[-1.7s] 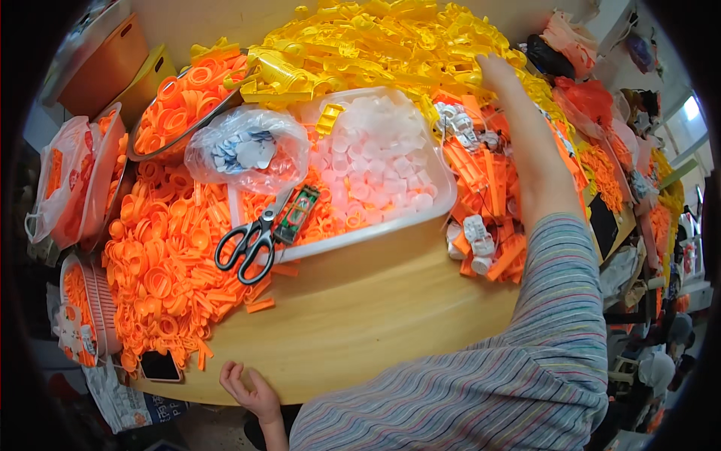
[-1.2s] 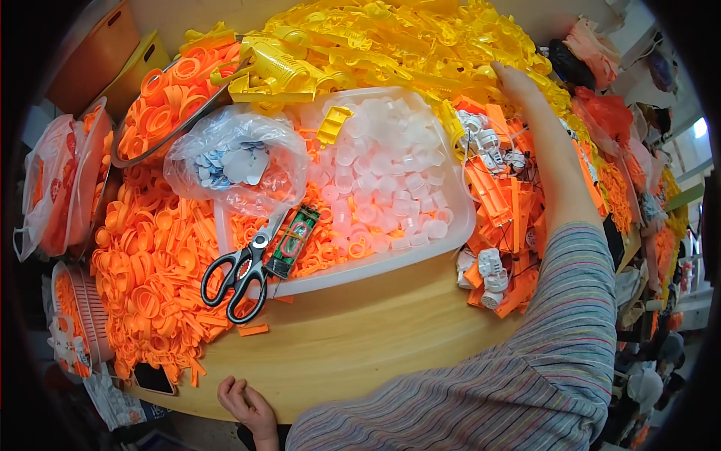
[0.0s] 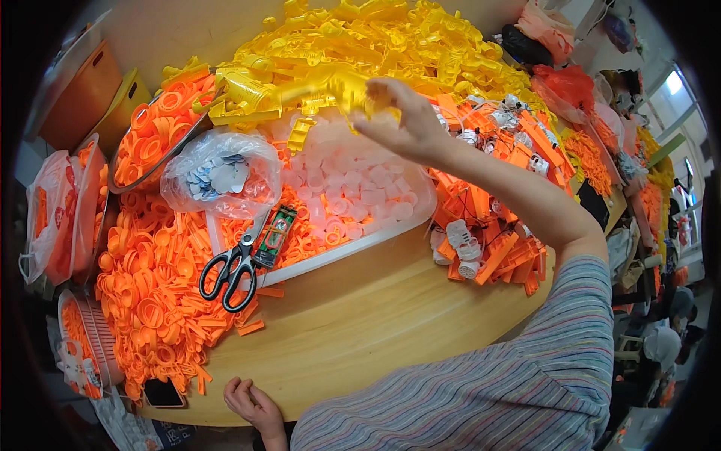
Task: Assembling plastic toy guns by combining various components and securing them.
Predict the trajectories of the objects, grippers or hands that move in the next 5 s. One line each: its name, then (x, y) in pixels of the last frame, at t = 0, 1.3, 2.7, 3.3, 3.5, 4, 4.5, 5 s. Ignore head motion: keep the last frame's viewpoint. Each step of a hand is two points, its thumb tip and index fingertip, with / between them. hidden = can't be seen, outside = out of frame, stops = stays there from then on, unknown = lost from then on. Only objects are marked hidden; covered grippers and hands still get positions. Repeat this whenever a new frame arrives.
yellow toy gun shell half: (336, 88) (337, 183) stops
right hand: (358, 126)/(367, 83) (435, 83)/(441, 77) (439, 84)/(443, 77) (440, 56)/(442, 56) (428, 90)/(424, 90) (419, 88)/(424, 84) (412, 35)/(410, 38) (358, 8)/(361, 3)

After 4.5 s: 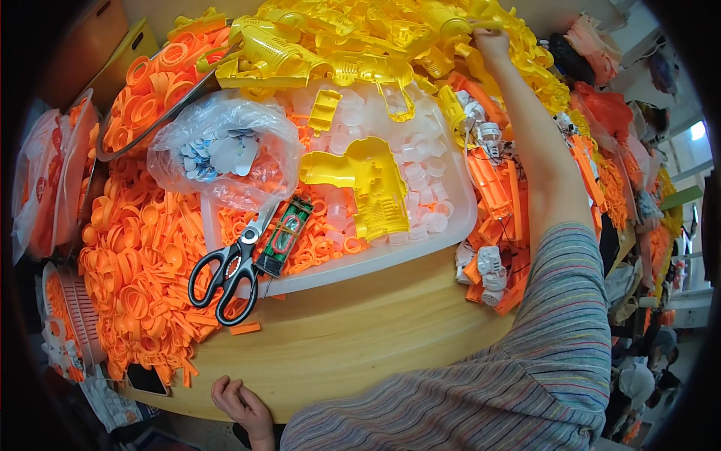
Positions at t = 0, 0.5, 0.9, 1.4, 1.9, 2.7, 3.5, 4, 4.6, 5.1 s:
yellow toy gun shell half: (370, 178) (370, 178) (370, 178) (370, 178) (370, 178) (436, 212) (402, 318) stops
yellow toy gun shell half: (453, 23) (464, 12) (475, 2) (422, 229) (367, 332) (323, 335) (316, 334) (315, 334) (314, 333) (314, 342)
orange rectangular battery holder: hidden hidden hidden hidden hidden hidden hidden hidden (562, 182) (434, 295)
left hand: (240, 388)/(238, 384) (240, 383)/(240, 380) (243, 381)/(241, 378) (242, 377)/(238, 374) (307, 390)/(293, 387) (342, 371)/(332, 361) (334, 371)/(324, 361) (334, 370)/(323, 362) (330, 369)/(319, 359) (363, 398)/(390, 415)
right hand: (473, 21)/(470, 23) outside outside/(479, 1) (424, 219)/(421, 205) (358, 327)/(365, 317) (459, 228)/(471, 221) (503, 215)/(528, 197) (502, 184)/(518, 173) (559, 201)/(560, 193) (493, 309)/(484, 300)

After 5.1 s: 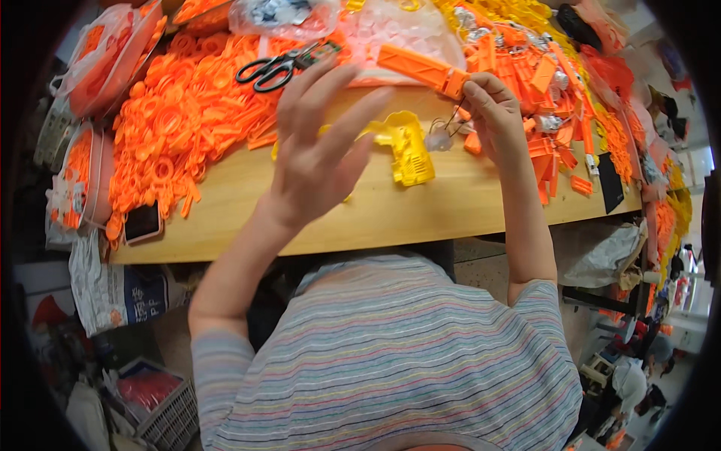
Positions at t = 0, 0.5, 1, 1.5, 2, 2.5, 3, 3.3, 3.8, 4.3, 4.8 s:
yellow toy gun shell half: (329, 169) (340, 186) stops
orange rectangular battery holder: (421, 70) (389, 129) (391, 123) (336, 207) (345, 198) (347, 206) (323, 226) (259, 176) (269, 214) stops
white motor unit with wires and tube: (438, 138) (411, 148) (427, 180) (421, 159) (422, 173) (411, 176) (404, 178) (345, 126) (365, 166) (363, 160) (361, 155)
left hand: (359, 132)/(382, 98) (391, 139)/(411, 95) (392, 137)/(395, 98) (352, 191)/(361, 196) (363, 197)/(361, 203) (363, 183)/(357, 202) (376, 195)/(378, 188) (334, 145)/(331, 136) (337, 169)/(335, 165) (324, 166)/(319, 159) (331, 169)/(330, 163)
right hand: (471, 88)/(462, 81) (427, 162)/(449, 134) (396, 177)/(412, 156) (402, 175)/(409, 147) (400, 188)/(406, 166) (428, 140)/(400, 159) (417, 142)/(391, 162) (341, 101)/(331, 103) (337, 136)/(332, 141) (285, 155)/(298, 145) (350, 140)/(349, 131)

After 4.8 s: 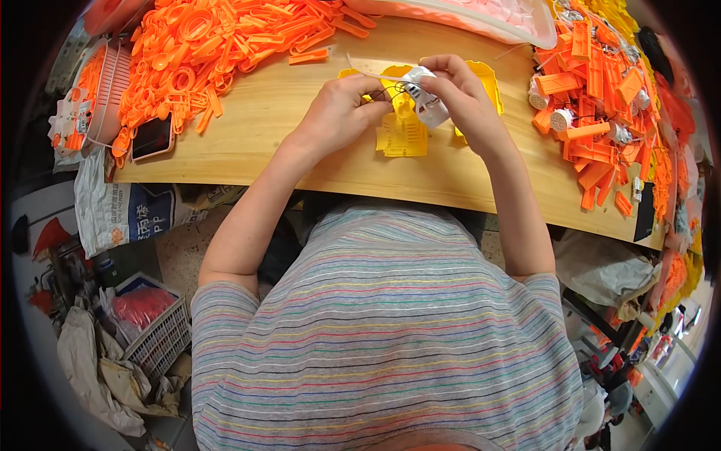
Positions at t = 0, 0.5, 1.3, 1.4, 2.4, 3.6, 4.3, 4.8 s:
yellow toy gun shell half: (400, 122) (400, 122) (400, 122) (400, 122) (401, 83) (385, 148) (400, 114) (404, 115)
white motor unit with wires and tube: (426, 96) (423, 102) (424, 94) (424, 96) (341, 57) (405, 72) (388, 80) (391, 89)
left hand: (386, 103)/(386, 96) (388, 113)/(385, 107) (396, 112)/(406, 74) (396, 112)/(407, 76) (366, 65)/(340, 48) (405, 91)/(407, 61) (385, 103)/(377, 65) (392, 111)/(389, 74)
right hand: (419, 76)/(416, 66) (423, 88)/(418, 77) (403, 92)/(424, 63) (400, 94)/(424, 62) (413, 117)/(441, 74) (382, 121)/(410, 75) (392, 113)/(428, 61) (385, 125)/(422, 61)

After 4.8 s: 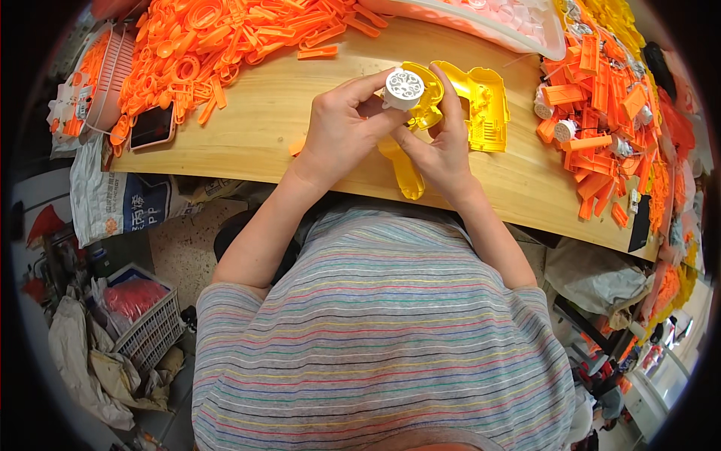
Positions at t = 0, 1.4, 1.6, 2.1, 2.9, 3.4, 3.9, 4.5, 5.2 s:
yellow toy gun shell half: (415, 117) (391, 147) (389, 97) stops
white motor unit with wires and tube: (401, 90) (433, 95) (425, 106) (404, 95) stops
left hand: (401, 113)/(400, 75) (415, 103)/(434, 57) (408, 109)/(436, 64) (391, 101)/(384, 93) (383, 92)/(383, 85) (383, 96)/(375, 94) (403, 167)/(399, 167) (377, 106)/(382, 93) (383, 94)/(377, 89)
right hand: (392, 126)/(434, 65) (432, 99)/(444, 87) (422, 112)/(448, 83) (406, 111)/(412, 98) stops

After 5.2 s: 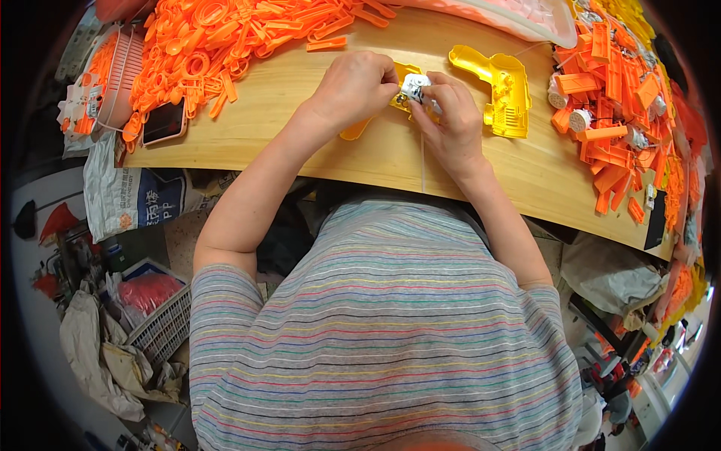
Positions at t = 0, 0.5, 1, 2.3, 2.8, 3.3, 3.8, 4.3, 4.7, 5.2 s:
orange rectangular battery holder: hidden hidden (339, 102) (366, 86) (373, 85) (399, 90) (387, 98) stops
white motor unit with wires and tube: (417, 89) (415, 87) (415, 88) (414, 89) (417, 85) (439, 81) stops
small orange plastic ring: hidden hidden hidden hidden hidden hidden hidden hidden outside (421, 60)
left hand: (394, 84)/(389, 79) (390, 86)/(379, 75) (348, 106)/(333, 77) (380, 89)/(377, 62) (382, 84)/(379, 61) (407, 81)/(403, 53) outside outside outside (422, 62)/(413, 56)
right hand: (416, 101)/(428, 89) (415, 103)/(428, 89) (412, 106)/(426, 94) (411, 106)/(425, 93) (413, 102)/(428, 89) (437, 96)/(451, 82) (437, 98)/(450, 82) (436, 99)/(449, 82) (435, 99)/(448, 82) (437, 92)/(450, 77)

